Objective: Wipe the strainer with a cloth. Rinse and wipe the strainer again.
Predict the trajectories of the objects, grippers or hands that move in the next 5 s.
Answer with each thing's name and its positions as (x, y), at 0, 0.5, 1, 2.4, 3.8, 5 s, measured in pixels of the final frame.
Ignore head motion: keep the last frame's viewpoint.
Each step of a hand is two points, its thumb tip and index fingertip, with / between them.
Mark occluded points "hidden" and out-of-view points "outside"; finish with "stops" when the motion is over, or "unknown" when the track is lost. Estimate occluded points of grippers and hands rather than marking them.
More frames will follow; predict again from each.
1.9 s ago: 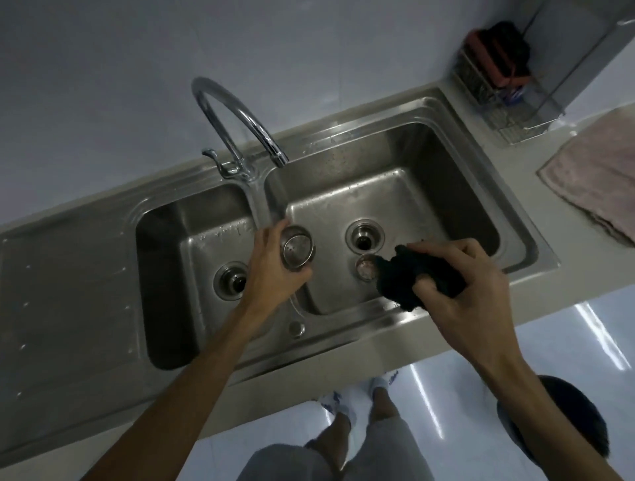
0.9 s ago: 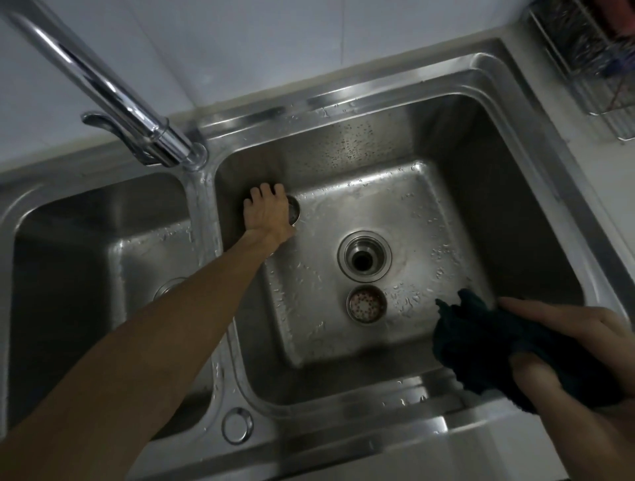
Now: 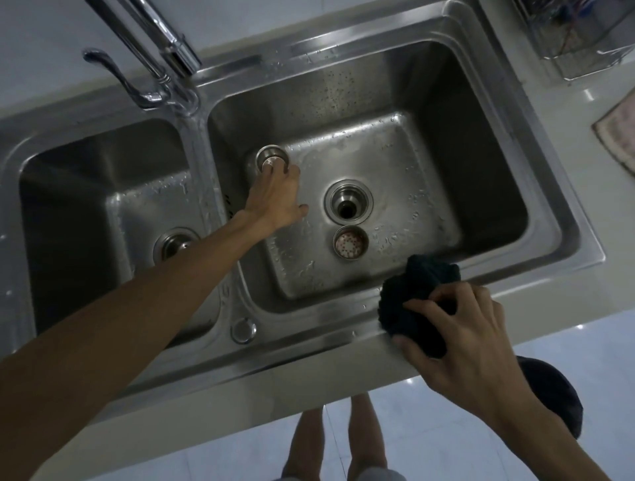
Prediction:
perforated steel strainer basket: (350, 243) (350, 243) (350, 243) (287, 197) (275, 160) (273, 155)
dark green cloth: (417, 300) (426, 320) stops
chrome faucet lever handle: (117, 76) (117, 76) (117, 76) (118, 83) (55, 38) (55, 38)
left hand: (306, 210)/(292, 174) (294, 213)/(281, 178) (285, 230)/(272, 211) (143, 139)/(85, 50) (243, 187)/(247, 161) (262, 197)/(258, 152)
right hand: (402, 339)/(412, 306) (393, 276)/(416, 266) (370, 261)/(343, 214) (278, 241)/(288, 170) (272, 205)/(271, 121) (267, 195)/(267, 114)

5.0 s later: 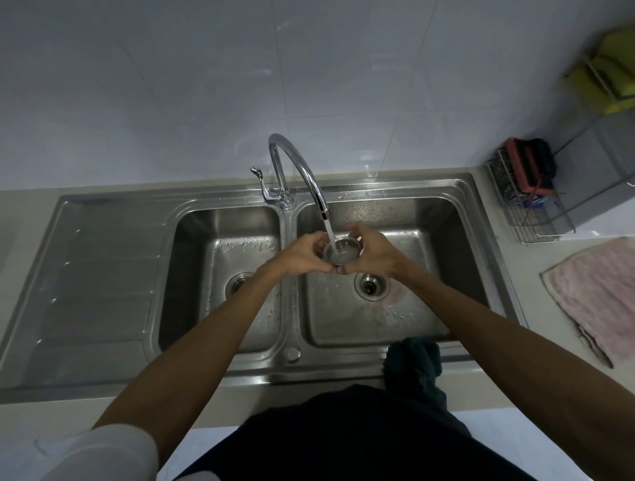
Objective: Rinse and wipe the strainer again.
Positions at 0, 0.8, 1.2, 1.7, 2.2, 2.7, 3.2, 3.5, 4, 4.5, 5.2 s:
perforated steel strainer basket: (342, 252) (333, 249) (339, 252) (334, 250) (349, 254) (361, 279) (363, 293) (366, 304) (367, 308) (383, 288) (374, 289)
dark green cloth: (414, 372) (414, 372) (414, 372) (414, 372) (414, 372) (414, 372) (414, 372) (402, 367) (412, 360) (409, 299) (392, 283)
left hand: (333, 274)/(334, 248) (327, 269)/(325, 245) (262, 188)/(240, 163) (271, 197)/(260, 170) (293, 225)/(288, 208) (351, 303)/(362, 258) (362, 320)/(365, 268) (364, 329)/(369, 281) (365, 332)/(376, 286) (388, 313)/(389, 263) (381, 309)/(393, 278)
right hand: (337, 274)/(344, 230) (330, 269)/(329, 248) (333, 273)/(340, 234) (327, 275)/(336, 231) (345, 278)/(353, 234) (362, 305)/(373, 250) (398, 351)/(403, 323) (393, 398)/(397, 349) (421, 363)/(417, 352) (418, 291)/(411, 284) (386, 274)/(381, 247)

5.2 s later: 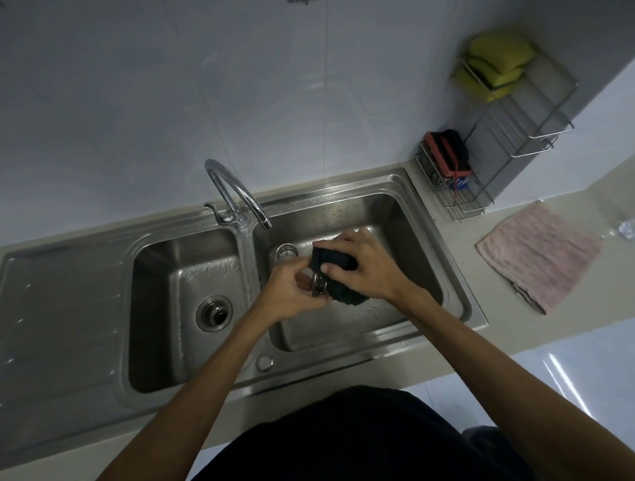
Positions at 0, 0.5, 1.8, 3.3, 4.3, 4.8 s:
perforated steel strainer basket: (319, 282) (340, 269) (331, 246) (324, 233) (313, 226) (317, 218)
dark green cloth: (338, 275) (362, 260) (349, 251) (350, 238) (336, 242) (344, 234)
left hand: (328, 298)/(332, 268) (346, 290)/(340, 244) (340, 261)/(336, 228) (326, 257)/(326, 216) (315, 248)/(313, 191) (312, 245)/(305, 187)
right hand: (326, 266)/(318, 243) (363, 231)/(355, 224) (348, 237)/(338, 224) (331, 234)/(334, 205) (330, 225)/(315, 203) (341, 215)/(320, 190)

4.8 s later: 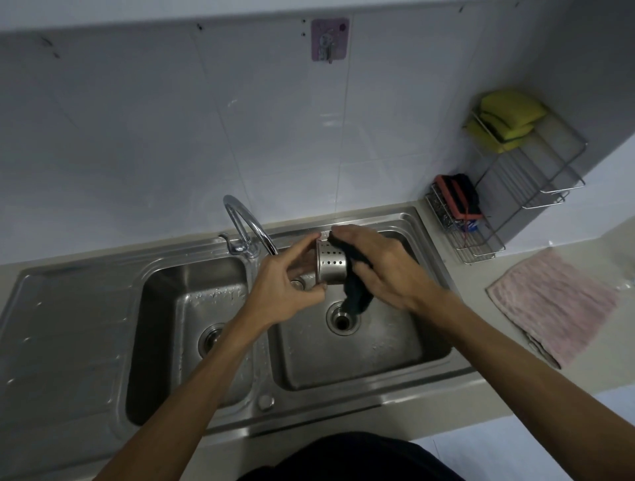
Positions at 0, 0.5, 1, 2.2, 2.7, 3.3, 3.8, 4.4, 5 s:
perforated steel strainer basket: (330, 262) (325, 262) (328, 259) (315, 237) (318, 250) (341, 293) (325, 278) (320, 291) (336, 286)
dark green cloth: (355, 278) (348, 281) (351, 278) (334, 284) (344, 281) (355, 227) (340, 262) (346, 280) (337, 281)
left hand: (324, 288)/(320, 231) (325, 289)/(318, 234) (328, 280)/(324, 238) (314, 270)/(296, 220) (322, 275)/(310, 225) (357, 314)/(322, 236) (351, 288)/(300, 226) (348, 306)/(336, 258) (348, 312)/(345, 267)
right hand: (355, 263)/(335, 236) (337, 258)/(330, 236) (350, 252)/(335, 232) (346, 257)/(342, 224) (354, 253)/(344, 226) (367, 206)/(360, 176) (333, 274)/(327, 253) (348, 307)/(338, 244) (355, 300)/(332, 297)

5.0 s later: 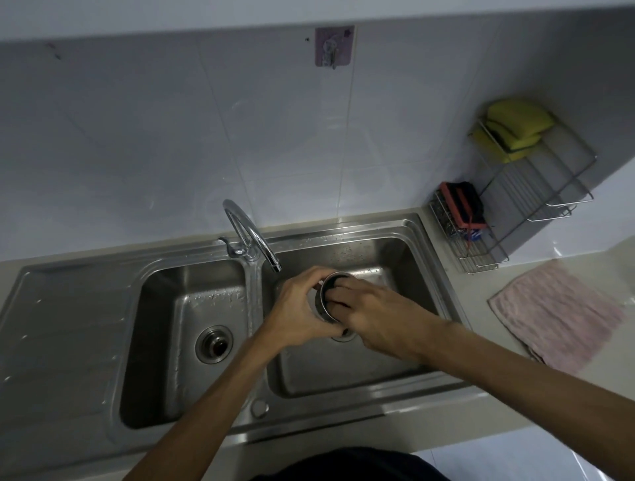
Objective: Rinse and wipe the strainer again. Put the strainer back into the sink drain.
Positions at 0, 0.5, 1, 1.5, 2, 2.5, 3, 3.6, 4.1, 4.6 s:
perforated steel strainer basket: (332, 297) (325, 295) (336, 286) (326, 305) (323, 278) (319, 295) (349, 290) (361, 291) (349, 291) (344, 297)
dark green cloth: (333, 292) (324, 295) (339, 285) (326, 302) (323, 278) (323, 289) (398, 248) (554, 166) (530, 189) (541, 191)
left hand: (343, 324)/(342, 277) (332, 309)/(322, 274) (339, 324)/(323, 261) (329, 330)/(352, 262) (338, 294)/(317, 258) (329, 322)/(340, 270) (363, 313)/(346, 270) (375, 314)/(359, 265) (363, 313)/(345, 265) (358, 319)/(339, 271)
right hand: (351, 313)/(328, 308) (335, 317)/(317, 291) (350, 317)/(332, 298) (355, 319)/(323, 311) (333, 299)/(311, 276) (336, 305)/(314, 298) (423, 250)/(399, 230) (583, 165)/(559, 154) (538, 187)/(524, 178) (418, 257)/(413, 250)

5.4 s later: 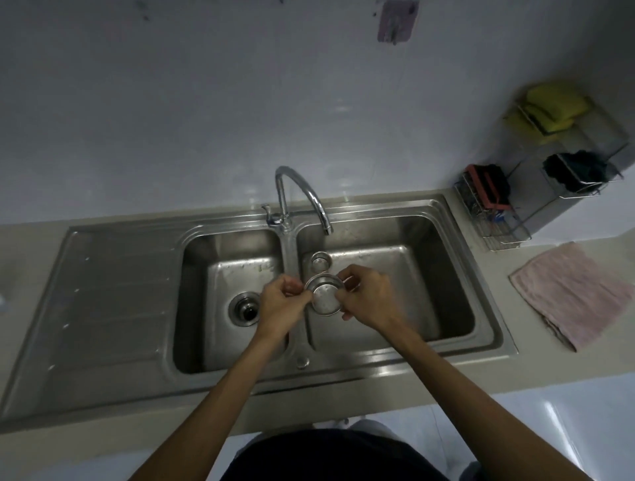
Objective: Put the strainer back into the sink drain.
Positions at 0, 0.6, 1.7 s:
perforated steel strainer basket: (325, 295) (230, 292) (246, 310)
left hand: (309, 298)/(306, 291) (218, 290)/(212, 288) (238, 308)/(229, 303)
right hand: (339, 293)/(337, 286) (244, 284)/(243, 282) (253, 307)/(260, 298)

